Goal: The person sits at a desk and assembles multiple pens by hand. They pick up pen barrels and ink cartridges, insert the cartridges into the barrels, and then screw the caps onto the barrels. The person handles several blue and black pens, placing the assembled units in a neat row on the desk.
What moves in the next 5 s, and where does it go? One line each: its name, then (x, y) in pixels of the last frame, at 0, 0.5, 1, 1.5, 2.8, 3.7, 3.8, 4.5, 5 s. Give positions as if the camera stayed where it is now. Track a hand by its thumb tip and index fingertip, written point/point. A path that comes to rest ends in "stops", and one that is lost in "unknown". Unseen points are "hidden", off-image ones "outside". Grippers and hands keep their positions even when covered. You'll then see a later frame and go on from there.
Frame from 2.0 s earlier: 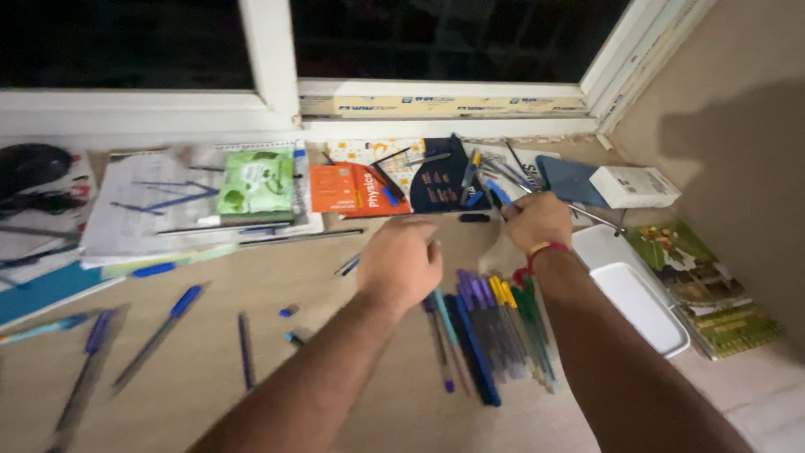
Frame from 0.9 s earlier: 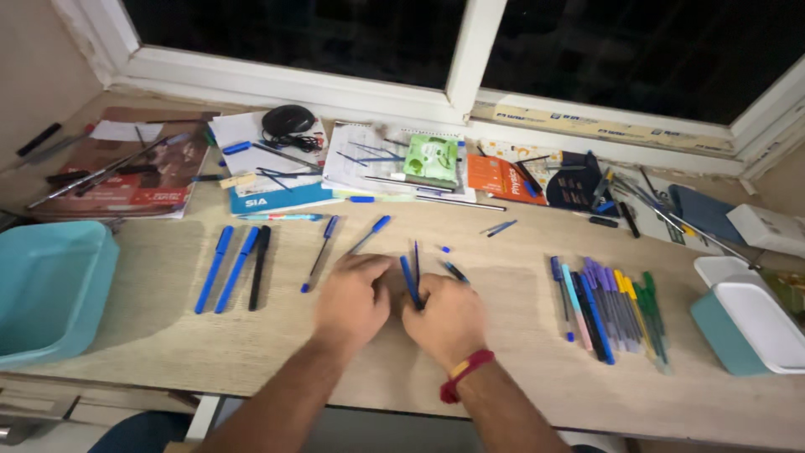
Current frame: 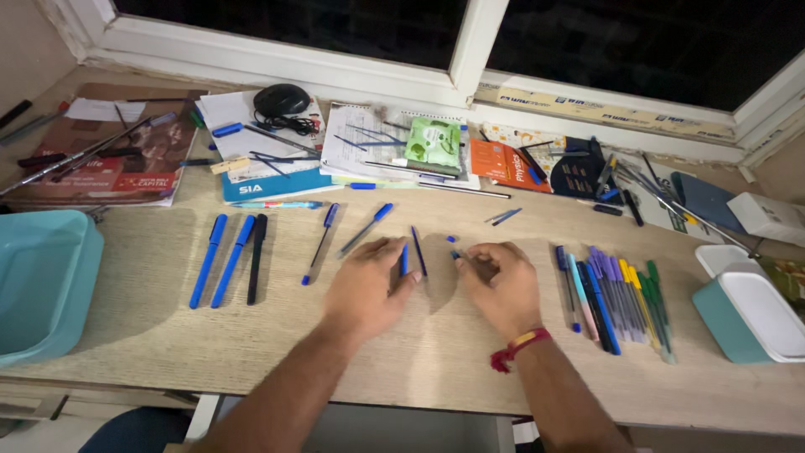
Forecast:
black pen grip with blue tip: (459, 257) (449, 262) (443, 272) stops
blue pen cap with clip: (226, 130) (226, 130) (226, 130) (226, 130) (207, 133) (361, 209) (386, 221) (456, 247) (463, 248)
left hand: (415, 276)/(401, 240) (415, 282)/(396, 239) (404, 272)/(398, 234) (394, 270)/(391, 233) (182, 178)/(177, 168) (272, 191)/(276, 181) (334, 212)/(339, 200) (406, 257)/(404, 241) (404, 262)/(401, 253)
right hand: (463, 264)/(472, 255) (449, 271)/(454, 260) (432, 268)/(444, 244) (424, 265)/(428, 247) (209, 135)/(209, 131) (354, 215)/(358, 203) (386, 226)/(381, 214) (463, 255)/(465, 242) (464, 254)/(466, 239)

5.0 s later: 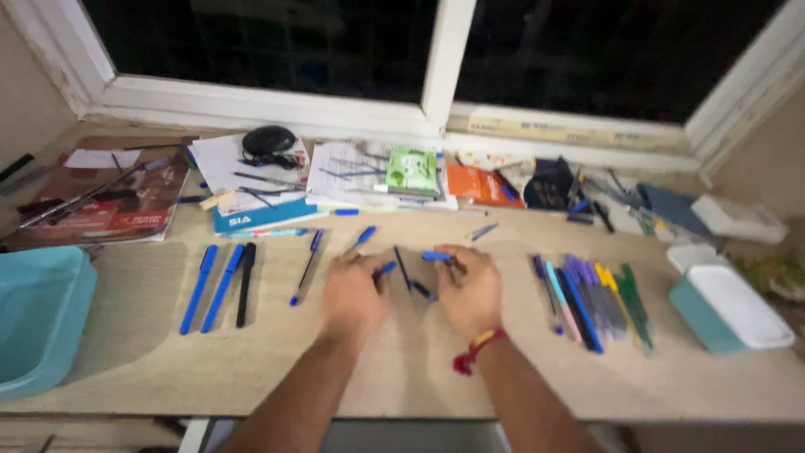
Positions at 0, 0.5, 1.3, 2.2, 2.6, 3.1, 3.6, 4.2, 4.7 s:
blue pen barrel: (384, 271) (380, 266) (372, 258) (380, 262) (381, 263) (384, 263) (389, 262) (379, 260) (376, 259)
thin blue ink refill: (402, 268) (402, 268) (397, 258) (425, 244) (425, 246) (414, 251) (411, 249) (401, 246) (399, 245)
black pen grip with blue tip: (421, 289) hidden hidden hidden hidden hidden hidden hidden (430, 276)
blue pen cap with clip: (436, 257) hidden hidden (414, 266) stops
left hand: (384, 279)/(381, 270) (376, 271)/(375, 263) (369, 267)/(372, 253) (375, 268)/(381, 256) (376, 269)/(382, 255) (379, 270)/(385, 258) (383, 265)/(385, 258) (373, 266)/(375, 259) (371, 266)/(374, 258)
right hand: (440, 263)/(440, 249) (412, 276)/(416, 264) (420, 272)/(405, 243) (449, 236)/(442, 238) (446, 236)/(440, 240) (429, 242)/(428, 242) (441, 241)/(440, 238) (436, 256)/(448, 249) (423, 276)/(418, 272)

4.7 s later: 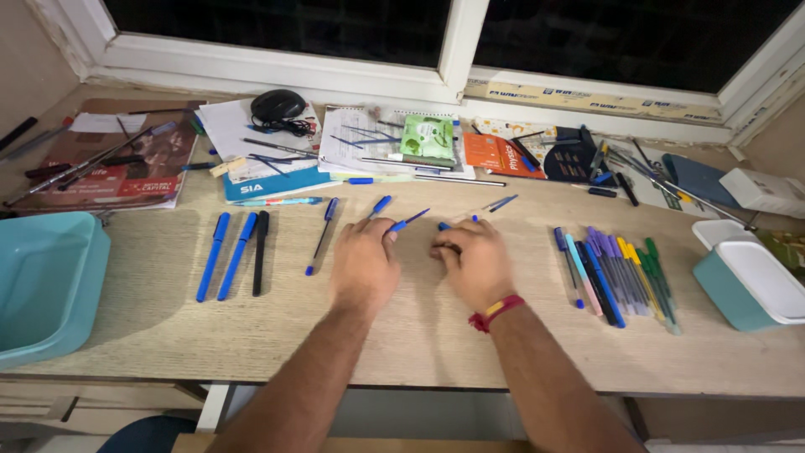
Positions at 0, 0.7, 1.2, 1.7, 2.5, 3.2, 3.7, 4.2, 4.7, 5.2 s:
blue pen barrel: (395, 228) (404, 235) (407, 242) (415, 239) (411, 242) (415, 240) (408, 218) (412, 221) (415, 233) (415, 232)
thin blue ink refill: (416, 215) (424, 232) hidden hidden hidden hidden hidden hidden hidden hidden
black pen grip with blue tip: (448, 248) (456, 229) (447, 236) (446, 232) (447, 238) (445, 235) (423, 202) (428, 205) (443, 222) (444, 224)
blue pen cap with clip: (444, 226) (444, 226) (444, 226) (444, 226) (444, 226) (444, 226) (444, 226) (455, 221) (474, 218) (474, 219)
left hand: (389, 235)/(392, 227) (392, 240)/(403, 229) (409, 248)/(412, 232) (409, 244)/(411, 232) (408, 246)/(410, 236) (410, 245)/(411, 234) (395, 229)/(400, 227) (398, 229)/(405, 221) (401, 242)/(406, 232) (399, 239)/(404, 230)
right hand: (442, 248)/(437, 243) (452, 234)/(447, 224) (445, 241)/(448, 223) (451, 241)/(449, 228) (437, 242)/(449, 220) (438, 247)/(446, 233) (476, 220)/(480, 207) (457, 227)/(456, 215) (471, 220)/(475, 212) (471, 222)/(469, 214)

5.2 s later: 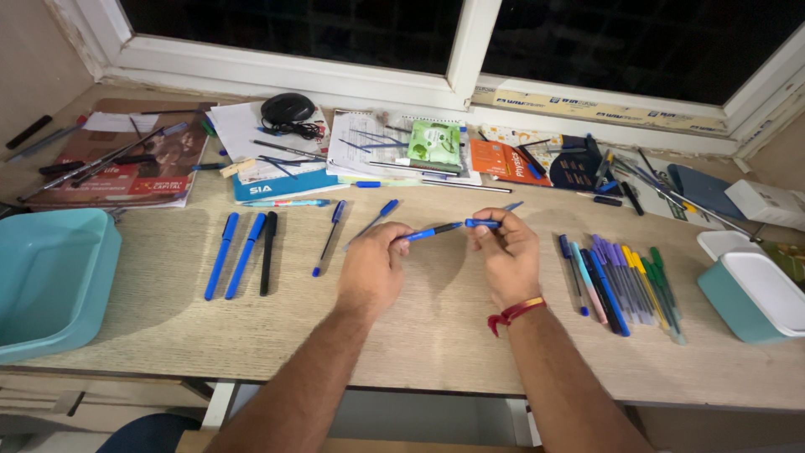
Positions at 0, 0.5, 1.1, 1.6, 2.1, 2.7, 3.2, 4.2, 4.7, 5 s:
blue pen barrel: (420, 234) (424, 243) (426, 241) (427, 243) (302, 214) (212, 243) (224, 236) (223, 237) (218, 232) (217, 242)
blue pen cap with clip: (483, 223) (455, 238) (450, 232) (443, 225) (297, 201) (203, 226) (217, 223) stops
solid blue capped pen: (220, 255) (220, 255) (220, 255) (220, 255) (220, 255) (220, 255) (230, 247) (227, 242) (225, 233) (225, 242)
left hand: (403, 241)/(409, 232) (404, 247)/(412, 240) (413, 247)/(413, 241) (421, 253)/(418, 248) (291, 224)/(285, 236) (211, 244)/(195, 244) (205, 240)/(205, 234) (218, 242)/(209, 230) (217, 236)/(196, 216) (255, 241)/(251, 223)
right hand: (476, 226)/(474, 218) (457, 245)/(444, 233) (449, 241)/(439, 227) (443, 242)/(426, 227) (316, 240)/(311, 199) (241, 260)/(245, 243) (239, 266)/(233, 248) (227, 262)/(228, 232) (251, 250)/(255, 220) (310, 256)/(303, 227)

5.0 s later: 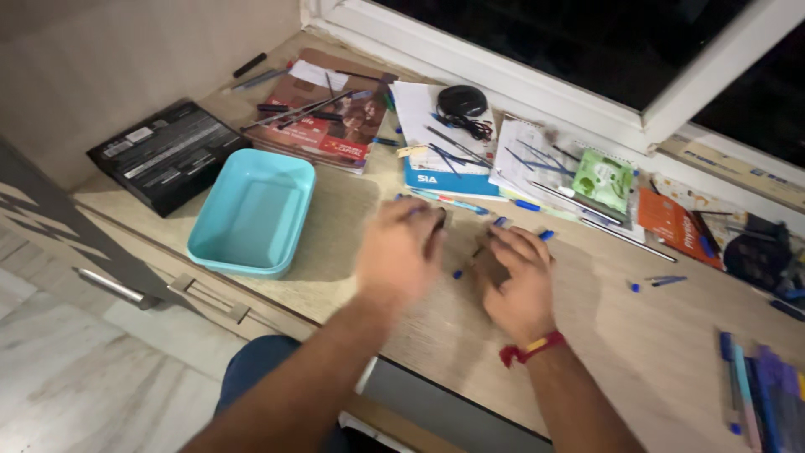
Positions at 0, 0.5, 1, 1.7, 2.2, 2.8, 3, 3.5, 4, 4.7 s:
clear pen with indigo cap and end plug: (479, 248) (497, 252) (535, 272) (502, 281) (495, 286) stops
clear pen with blue cap: (535, 240) (557, 254) (579, 292) (569, 281) (568, 295) stops
small bright blue pen cap: (527, 205) (527, 205) (527, 205) (527, 205) (526, 203) (520, 209) (509, 197) (510, 196) (522, 210) (530, 229)
clear pen body with blue refill: hidden hidden hidden hidden hidden hidden hidden (547, 163) (591, 216) (591, 237)
left hand: (437, 238)/(437, 219) (481, 267)/(490, 246) (542, 283)/(544, 278) (541, 250)/(542, 244) (531, 239)/(543, 225) (522, 213)/(525, 205) (513, 202)/(512, 194) (516, 201)/(511, 194) (519, 215)/(524, 208) (524, 231)/(538, 226)
right hand: (475, 266)/(480, 239) (537, 291)/(542, 257) (575, 307)/(574, 300) (569, 282)/(571, 263) (551, 223)/(541, 201) (552, 212)/(554, 209) (576, 181)/(577, 179) (560, 167)/(558, 163) (598, 199)/(594, 187) (622, 236)/(597, 237)

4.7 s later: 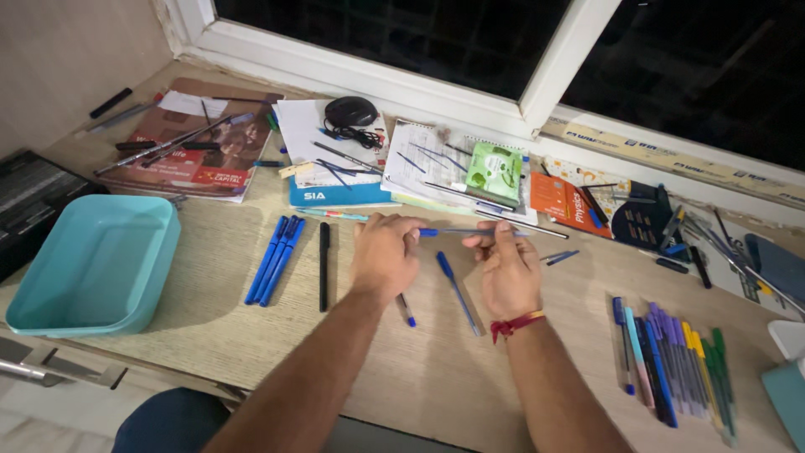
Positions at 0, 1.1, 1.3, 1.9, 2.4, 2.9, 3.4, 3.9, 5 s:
small bright blue pen cap: (428, 232) (441, 238) (442, 239) (443, 240) (439, 245) (461, 268) (454, 263) stops
clear pen body with blue refill: (478, 232) (481, 235) (481, 236) (478, 236) (463, 261) (481, 290) (471, 289) stops
left hand: (413, 236)/(426, 229) (430, 239)/(434, 238) (428, 240)/(434, 240) (429, 242)/(433, 239) (426, 237)/(433, 229) (442, 263)/(448, 255) (444, 266)/(449, 263) (436, 259)/(445, 257) (483, 171)/(483, 165)
right hand: (505, 225)/(484, 230) (493, 226)/(476, 232) (492, 225)/(475, 233) (481, 224)/(463, 236) (475, 268)/(478, 265) (493, 310)/(496, 307) (475, 306)/(479, 300) (465, 316)/(469, 302) (513, 184)/(536, 171)

